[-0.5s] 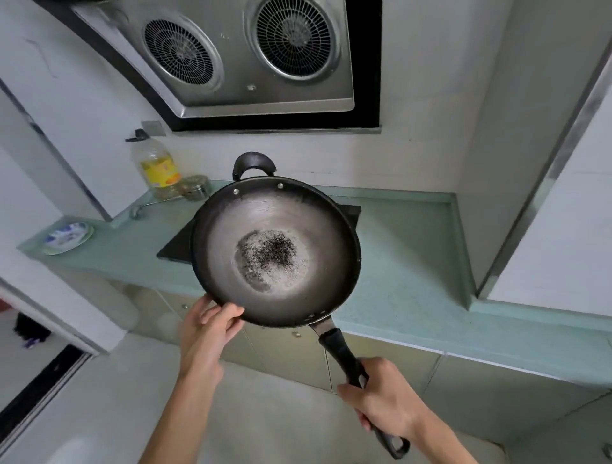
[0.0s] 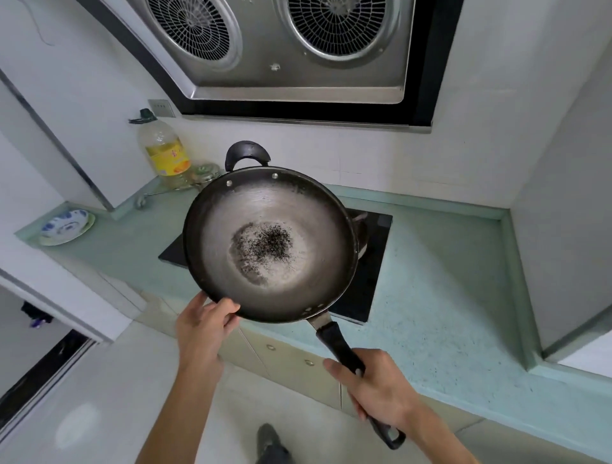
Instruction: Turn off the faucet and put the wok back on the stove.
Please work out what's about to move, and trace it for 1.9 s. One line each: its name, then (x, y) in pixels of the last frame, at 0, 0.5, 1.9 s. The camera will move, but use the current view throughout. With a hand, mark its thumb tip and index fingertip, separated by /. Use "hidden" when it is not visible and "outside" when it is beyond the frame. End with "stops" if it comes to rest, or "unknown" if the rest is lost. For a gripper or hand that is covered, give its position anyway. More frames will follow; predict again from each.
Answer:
dark metal wok with black handle: (271, 245) (257, 200) (327, 211)
left hand: (232, 301)/(221, 281) (230, 235)/(224, 224) (292, 233)/(295, 230)
right hand: (327, 365)/(356, 380) (279, 273)/(290, 284) (316, 264)/(324, 274)

